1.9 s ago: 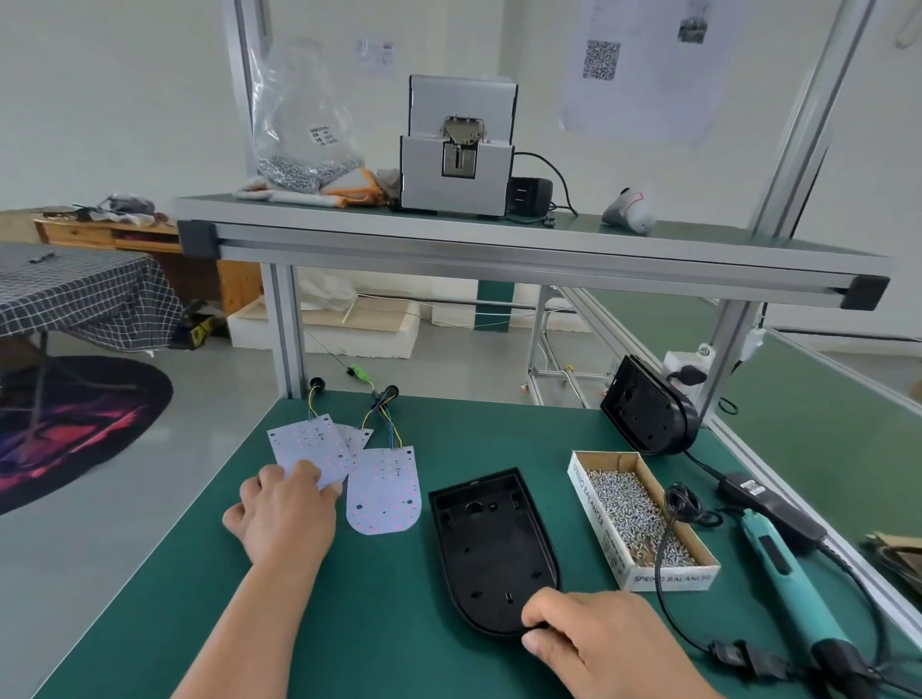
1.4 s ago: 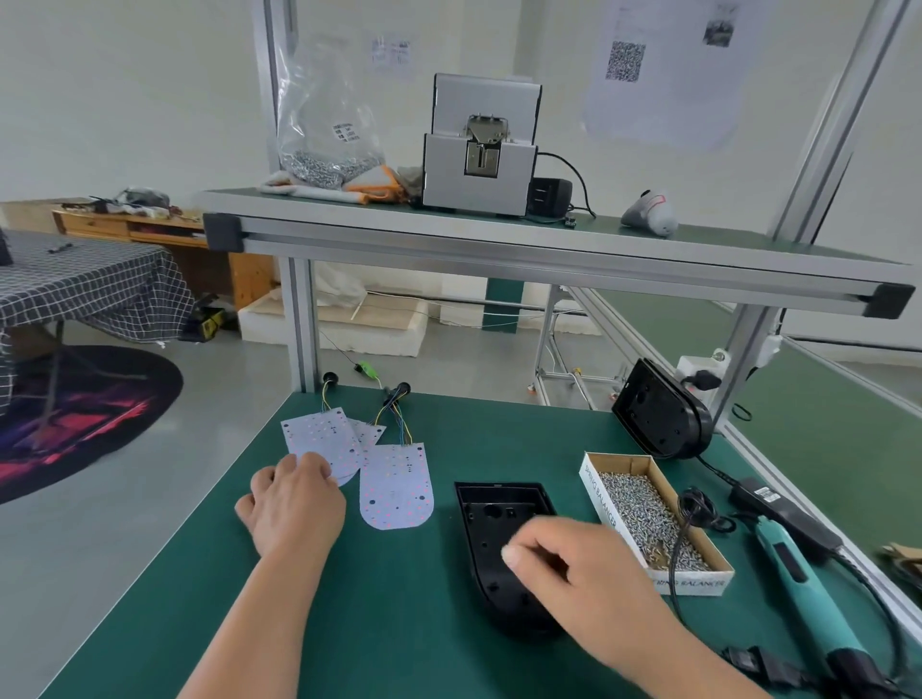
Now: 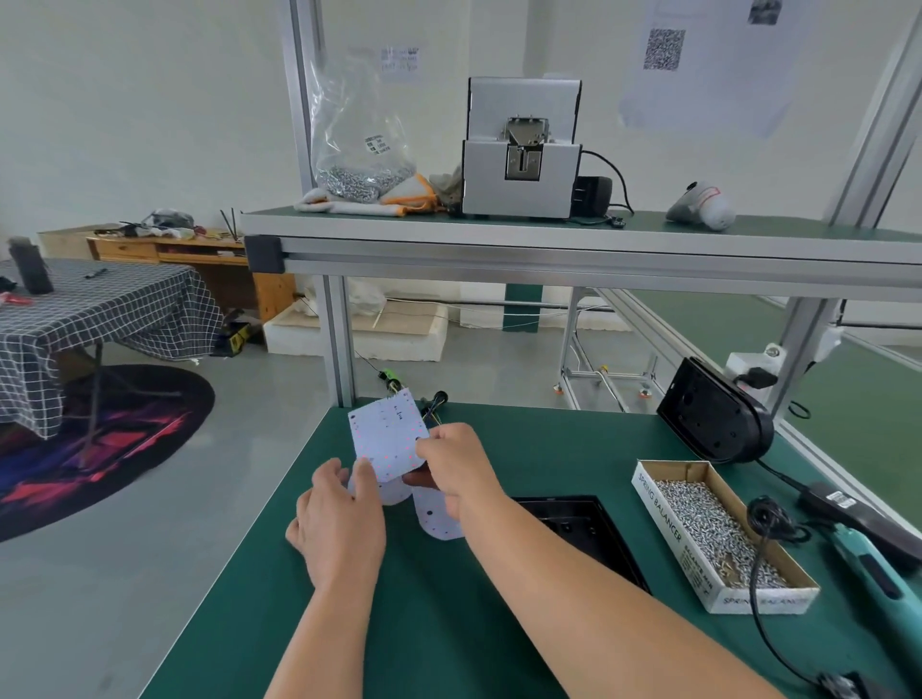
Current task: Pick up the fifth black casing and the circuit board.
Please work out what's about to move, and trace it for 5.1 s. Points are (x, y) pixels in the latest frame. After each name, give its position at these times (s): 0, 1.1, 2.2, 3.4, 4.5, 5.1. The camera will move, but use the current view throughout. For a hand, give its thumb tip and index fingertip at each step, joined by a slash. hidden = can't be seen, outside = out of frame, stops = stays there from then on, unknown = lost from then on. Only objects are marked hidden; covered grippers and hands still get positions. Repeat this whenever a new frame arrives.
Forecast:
white LED circuit board with cable: (389, 435) (460, 547) (467, 517) (477, 527) (473, 500) (455, 499)
left hand: (356, 465)/(341, 463) (453, 537)/(480, 497) (453, 508)/(464, 502) (460, 509)/(471, 495) (436, 483)/(448, 487) (424, 490)/(429, 505)
right hand: (424, 457)/(425, 450) (466, 427)/(455, 417) (532, 516)/(513, 526) (517, 426)/(511, 421) (530, 432)/(522, 418) (597, 433)/(602, 441)

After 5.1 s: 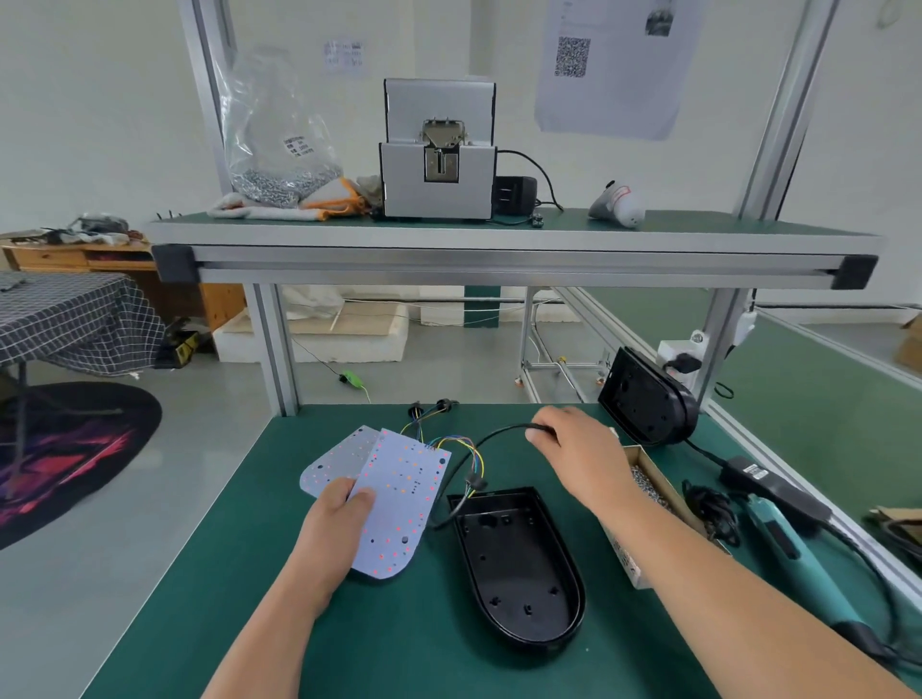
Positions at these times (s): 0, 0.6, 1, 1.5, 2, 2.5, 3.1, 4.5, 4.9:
black plastic casing: (519, 568) (519, 568) (519, 568) (519, 568) (519, 568) (519, 568) (540, 579) (535, 616) (522, 616)
white LED circuit board with cable: (395, 502) (390, 498) (428, 501) (442, 506) (447, 511) (448, 504) (458, 503) (478, 516) (458, 523)
left hand: (364, 496)/(368, 511) (366, 490)/(374, 499) (396, 491)/(410, 477) (414, 495)/(426, 498) (417, 501)/(436, 490) (422, 495)/(443, 487) (434, 492)/(455, 482) (456, 503)/(475, 491) (443, 507)/(465, 508)
right hand: (533, 427)/(538, 433) (541, 421)/(530, 416) (552, 441)/(535, 444) (560, 448)/(548, 444) (545, 512)/(554, 506) (526, 494)/(537, 482) (537, 486)/(543, 480) (490, 518)/(502, 523) (477, 530)/(494, 533)

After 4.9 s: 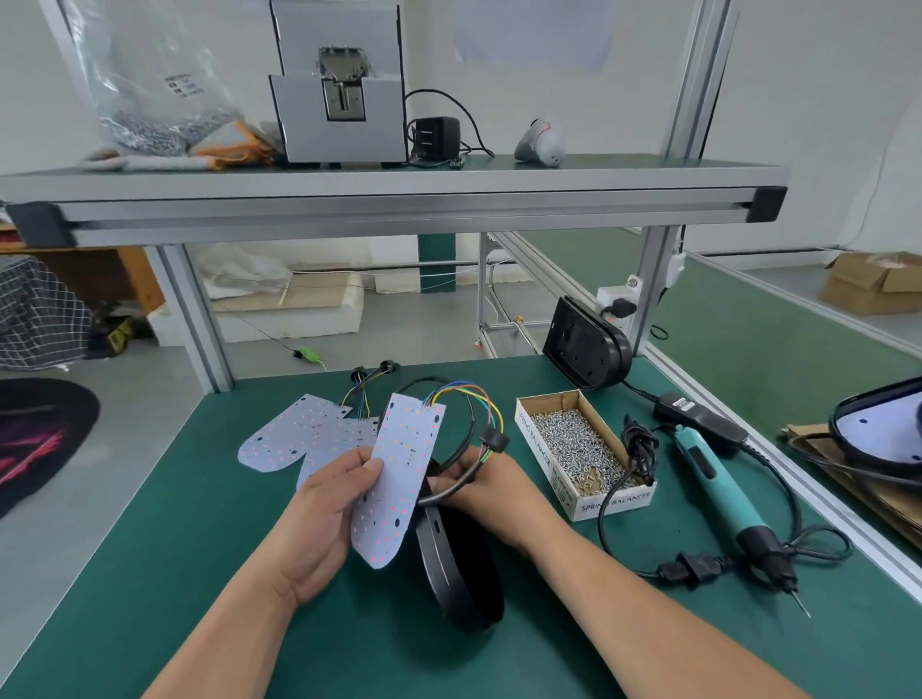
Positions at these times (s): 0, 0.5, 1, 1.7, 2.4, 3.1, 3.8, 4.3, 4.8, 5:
black plastic casing: (458, 558) (467, 560) (461, 544) (483, 539) (440, 574) (396, 490) (417, 494) (467, 464) (464, 471) (454, 473)
white LED circuit board with cable: (396, 478) (397, 482) (388, 475) (433, 441) (405, 464) (510, 481) (463, 472) (511, 438) (503, 447) (498, 448)
left hand: (379, 465)/(404, 464) (379, 463)/(381, 488) (365, 459)/(363, 487) (353, 432)/(404, 457) (397, 476)/(424, 461) (353, 465)/(350, 470) (380, 446)/(388, 424) (386, 459)/(367, 499) (362, 440)/(347, 462) (425, 487)/(414, 438)
right hand: (414, 484)/(436, 485) (426, 481)/(446, 496) (453, 476)/(438, 445) (454, 464)/(440, 443) (434, 467)/(409, 478) (510, 455)/(485, 459) (480, 447)/(450, 455) (517, 429)/(493, 436) (509, 438)/(488, 443) (502, 437)/(479, 443)

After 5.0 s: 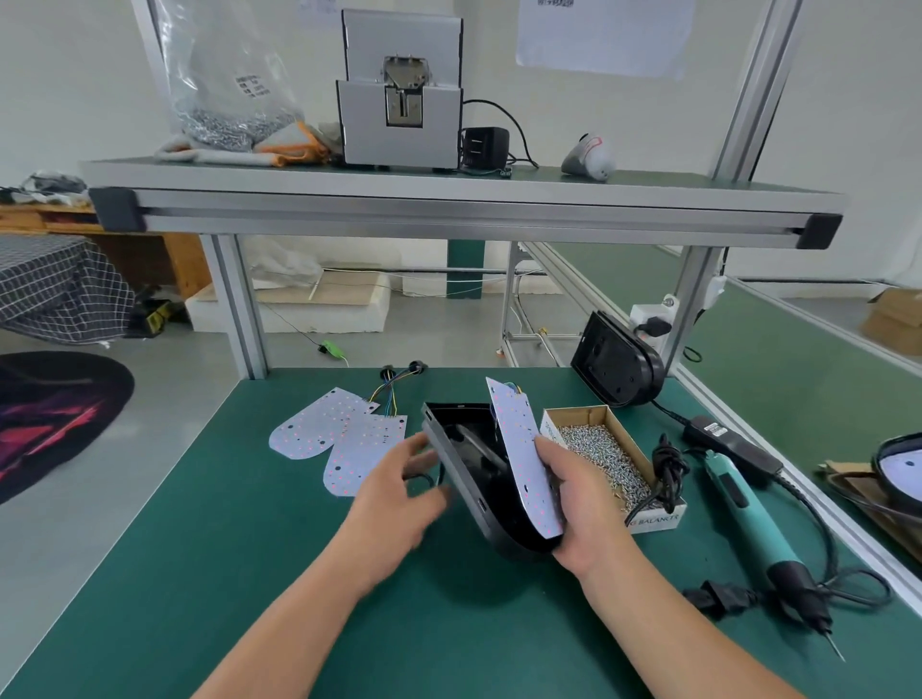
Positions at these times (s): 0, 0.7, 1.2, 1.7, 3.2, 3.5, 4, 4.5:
black plastic casing: (483, 476) (505, 462) (504, 464) (480, 481) (426, 480) (421, 484) (422, 490) (432, 492)
white LED circuit board with cable: (524, 455) (551, 445) (544, 448) (523, 464) (518, 545) (535, 493) (525, 482) (519, 468)
left hand: (451, 488)/(443, 438) (396, 451)/(404, 467) (382, 425)/(367, 453) (427, 464)/(446, 483) (365, 422)/(395, 442) (366, 430)/(380, 465) (371, 438)/(398, 458) (385, 445)/(403, 442)
right hand: (529, 445)/(506, 449) (548, 432)/(521, 428) (546, 434)/(520, 435) (527, 444)/(501, 450) (427, 441)/(430, 414) (408, 437)/(412, 417) (403, 441)/(399, 426) (418, 449)/(401, 460)

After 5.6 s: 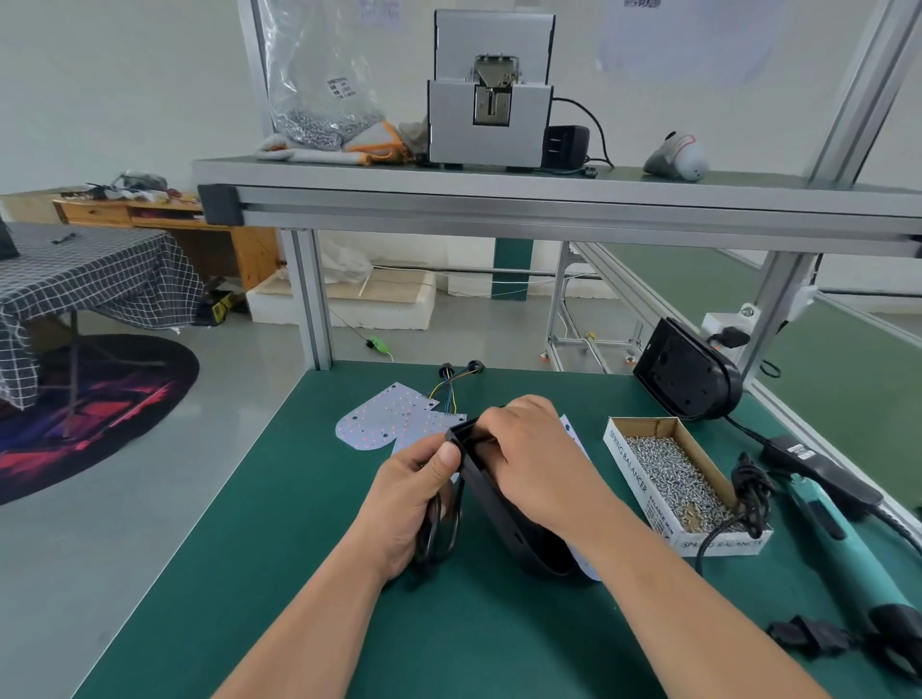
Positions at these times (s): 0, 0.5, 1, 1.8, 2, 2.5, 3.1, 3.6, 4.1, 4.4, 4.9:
black plastic casing: (504, 507) (502, 505) (501, 509) (513, 502) (517, 498) (505, 498) (515, 497) (516, 489) (527, 494) (536, 494) (537, 493)
white LED circuit board with cable: (579, 497) hidden hidden (574, 533) (565, 493) (554, 496) (549, 508) (558, 490) (553, 487) (555, 477) (537, 490)
left hand: (466, 449)/(476, 452) (461, 443)/(479, 448) (464, 441)/(479, 444) (461, 435)/(481, 452) (461, 437)/(485, 452) (458, 435)/(486, 449) (468, 430)/(496, 459) (482, 452)/(495, 432) (508, 464)/(508, 441) (520, 472)/(509, 439) (502, 459)/(495, 432)
right hand: (482, 439)/(492, 451) (490, 438)/(475, 441) (481, 440)/(477, 439) (504, 418)/(486, 415) (569, 419)/(558, 403) (562, 461)/(567, 472) (563, 469)/(575, 478) (578, 455)/(567, 463) (586, 453)/(579, 465) (593, 446)/(585, 454) (567, 470)/(581, 474)

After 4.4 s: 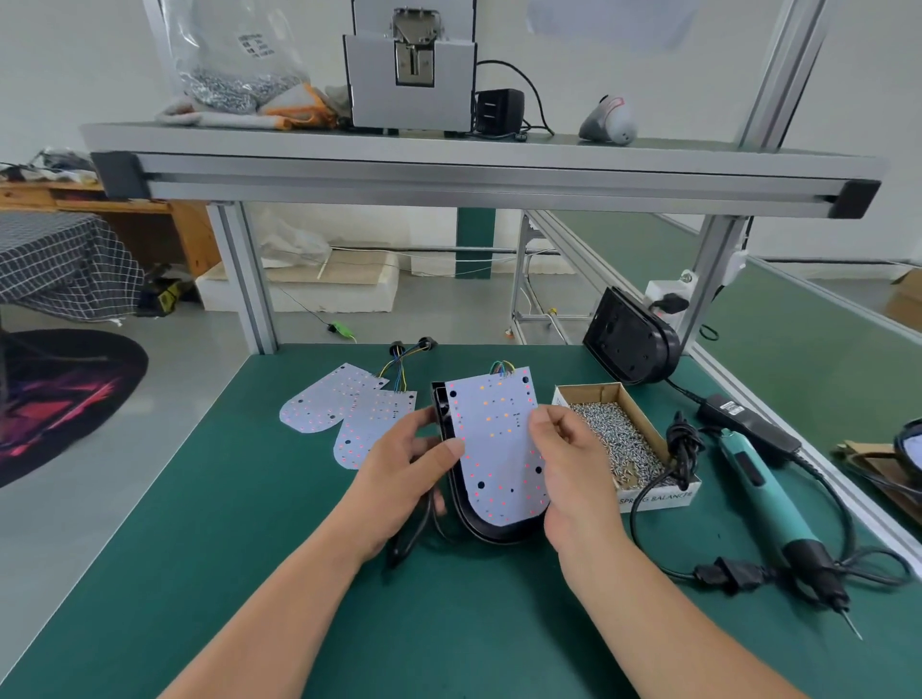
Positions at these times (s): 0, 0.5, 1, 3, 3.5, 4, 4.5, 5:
black plastic casing: (478, 464) (479, 463) (480, 478) (485, 502) (477, 495) (480, 495) (509, 473) (509, 463)
white LED circuit board with cable: (497, 445) (479, 460) (480, 477) (485, 502) (477, 495) (480, 495) (507, 475) (505, 468)
left hand: (460, 443)/(452, 411) (441, 431)/(438, 405) (447, 440)/(447, 413) (464, 450)/(464, 419) (459, 444)/(453, 422) (459, 441)/(456, 422) (430, 409)/(442, 423) (436, 452)/(443, 426)
right hand: (534, 414)/(526, 422) (509, 438)/(521, 441) (511, 414)/(509, 391) (521, 459)/(517, 455) (493, 438)/(499, 398) (494, 437)/(501, 421) (522, 429)/(521, 416) (522, 428)/(520, 415)

